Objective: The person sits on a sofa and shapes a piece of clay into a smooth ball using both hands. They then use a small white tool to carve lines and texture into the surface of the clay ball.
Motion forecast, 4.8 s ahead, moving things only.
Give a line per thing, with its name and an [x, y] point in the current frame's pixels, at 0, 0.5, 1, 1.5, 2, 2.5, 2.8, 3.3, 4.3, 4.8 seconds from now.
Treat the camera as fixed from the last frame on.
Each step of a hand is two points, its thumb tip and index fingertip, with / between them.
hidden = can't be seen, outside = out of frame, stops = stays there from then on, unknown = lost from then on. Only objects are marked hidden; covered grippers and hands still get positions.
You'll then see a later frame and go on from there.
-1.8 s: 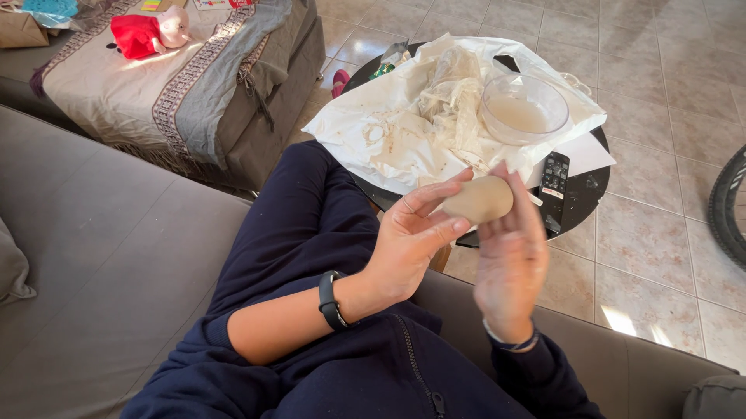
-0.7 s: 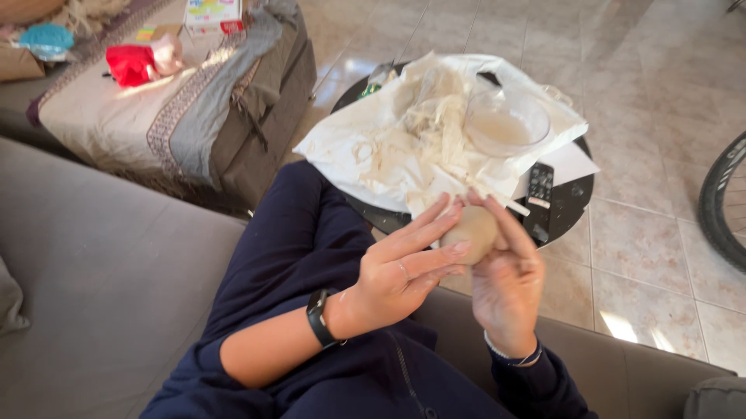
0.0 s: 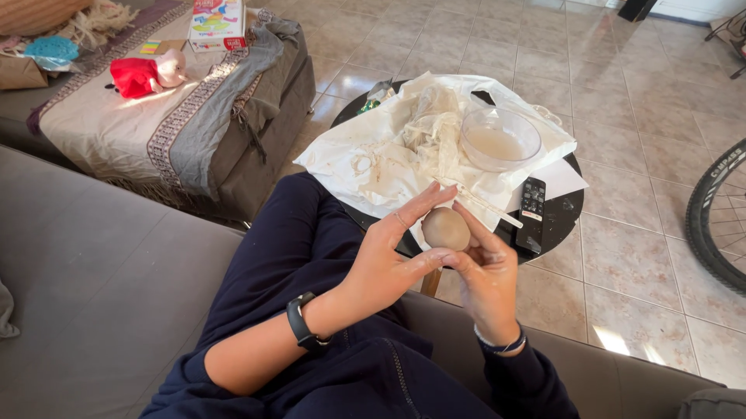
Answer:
beige clay lump: [445, 230] [450, 240] [454, 222] [445, 227] [425, 222] [453, 230] [452, 232] [463, 232] [466, 249] [497, 282]
left hand: [448, 256]/[451, 195] [456, 271]/[460, 234] [456, 270]/[437, 174] [435, 233]/[451, 195] [395, 195]/[430, 180] [459, 254]/[440, 189] [454, 242]/[448, 198] [447, 240]/[458, 205] [445, 241]/[470, 215] [479, 309]/[503, 243]
right hand: [448, 254]/[459, 206] [460, 260]/[467, 216] [464, 239]/[457, 204] [482, 229]/[438, 234] [428, 247]/[441, 202] [484, 219]/[483, 191] [498, 219]/[520, 183] [467, 236]/[467, 195] [500, 265]/[486, 212] [538, 306]/[531, 282]

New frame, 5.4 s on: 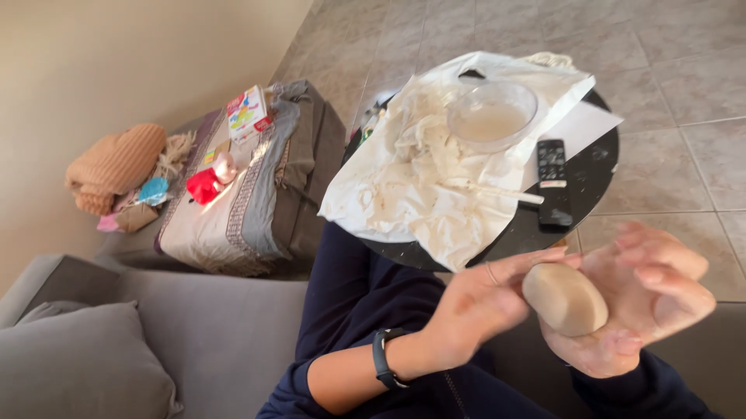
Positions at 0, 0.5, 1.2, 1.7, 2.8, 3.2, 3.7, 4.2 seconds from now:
beige clay lump: [564, 299] [587, 282] [549, 254] [558, 272] [549, 235] [461, 237] [455, 239] [492, 230]
left hand: [531, 303]/[559, 250] [608, 320]/[602, 256] [584, 264]/[539, 159] [580, 343]/[588, 228] [447, 242]/[440, 181] [415, 194]/[472, 183] [468, 252]/[433, 171] [484, 247]/[450, 166]
right hand: [635, 335]/[654, 274] [671, 299]/[659, 246] [649, 250]/[601, 216] [616, 219]/[577, 163] [580, 196]/[571, 196] [616, 280]/[567, 233] [479, 204]/[426, 167] [543, 188]/[500, 196]

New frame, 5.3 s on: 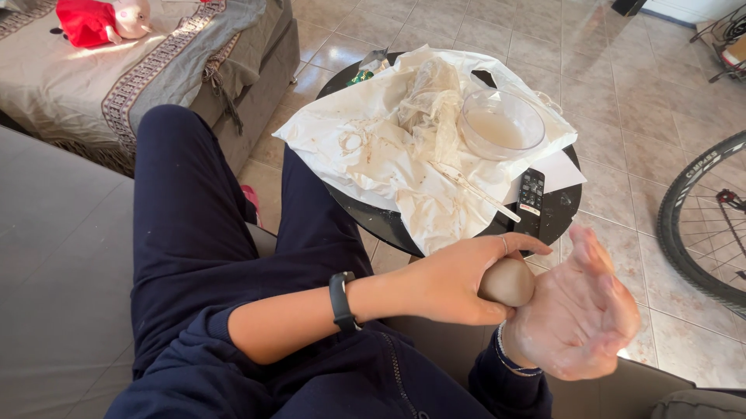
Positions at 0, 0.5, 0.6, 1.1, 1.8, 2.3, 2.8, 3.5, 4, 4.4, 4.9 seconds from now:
beige clay lump: [507, 283] [492, 247] [492, 251] [489, 245] [502, 267] [417, 259] [545, 300] [408, 258] [485, 294] [555, 312] [452, 267]
left hand: [505, 318]/[548, 253] [504, 282]/[483, 161] [506, 282]/[480, 160] [513, 279]/[487, 157] [501, 287]/[484, 186] [332, 196]/[381, 79] [501, 377]/[535, 276] [324, 265]/[403, 101] [472, 321]/[493, 206] [549, 391]/[571, 270] [432, 195]/[462, 148]
right hand: [609, 344]/[612, 281] [508, 279]/[503, 210] [490, 279]/[496, 219] [603, 317]/[579, 257] [594, 311]/[541, 203] [509, 331]/[449, 245] [554, 319]/[497, 212] [509, 335]/[425, 222] [559, 295]/[526, 207] [644, 298]/[665, 239] [513, 333]/[455, 223]

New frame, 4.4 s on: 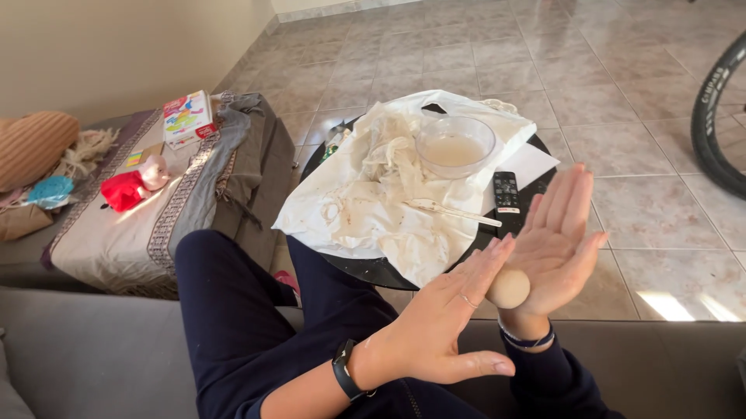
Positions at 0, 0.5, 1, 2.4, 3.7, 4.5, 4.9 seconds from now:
beige clay lump: [508, 287] [362, 294] [430, 301] [413, 251] [417, 242] [414, 256] [397, 249]
left hand: [509, 373]/[492, 246] [290, 249]/[338, 183] [406, 307]/[409, 194] [439, 280]/[407, 227] [419, 271]/[419, 235] [417, 285]/[412, 247] [393, 247]/[394, 219]
right hand: [606, 234]/[587, 172] [434, 335]/[374, 245] [495, 294]/[459, 202] [453, 225]/[395, 205] [454, 220]/[415, 190] [442, 254]/[422, 222] [428, 249]/[399, 225]

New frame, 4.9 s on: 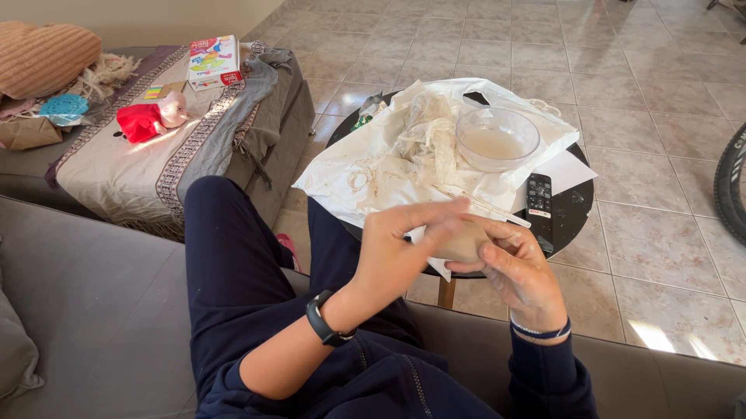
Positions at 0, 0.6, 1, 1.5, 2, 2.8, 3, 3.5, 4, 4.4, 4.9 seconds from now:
beige clay lump: [458, 240] [468, 232] [471, 237] [469, 235] [468, 227] [471, 243] [474, 249] [473, 243] [463, 212] [485, 246] [488, 250]
left hand: [460, 236]/[466, 210] [461, 260]/[467, 204] [463, 258]/[474, 213] [461, 246]/[468, 198] [459, 241]/[466, 193] [469, 274]/[482, 213] [472, 281]/[487, 203] [467, 279]/[480, 216] [442, 215]/[447, 184] [459, 237]/[486, 216] [463, 239]/[494, 221]
right hand: [488, 247]/[458, 220] [474, 267]/[472, 209] [481, 248]/[483, 214] [486, 246]/[502, 219] [473, 241]/[515, 205] [468, 261]/[485, 188] [485, 250]/[497, 191] [508, 271]/[493, 198] [486, 241]/[502, 194] [539, 287]/[512, 251] [476, 289]/[503, 237]

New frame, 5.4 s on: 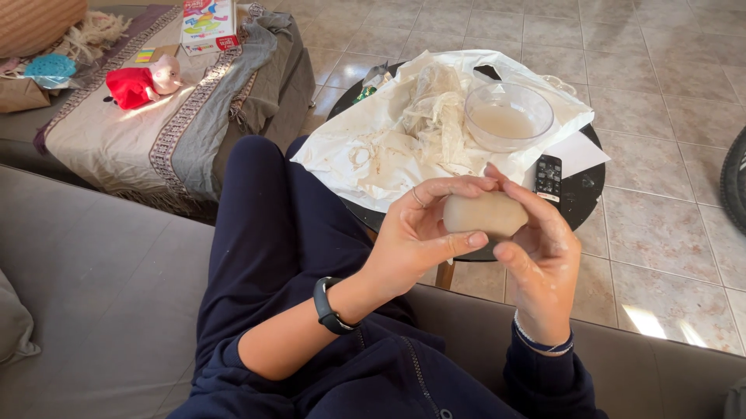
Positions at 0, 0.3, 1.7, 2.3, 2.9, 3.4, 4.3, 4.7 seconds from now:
beige clay lump: [485, 215] [477, 224] [451, 215] [451, 218] [437, 226] [442, 220] [437, 216] [468, 235]
left hand: [477, 241]/[474, 197] [481, 252]/[482, 213] [439, 184]/[480, 173] [428, 179]/[474, 179] [386, 174]/[459, 203] [436, 191]/[462, 172] [415, 178]/[449, 176] [440, 195]/[488, 178]
right hand: [499, 247]/[510, 188] [496, 241]/[504, 203] [478, 249]/[493, 184] [502, 284]/[474, 210] [460, 282]/[449, 213] [488, 269]/[476, 196] [439, 304]/[428, 257] [442, 267]/[491, 206]

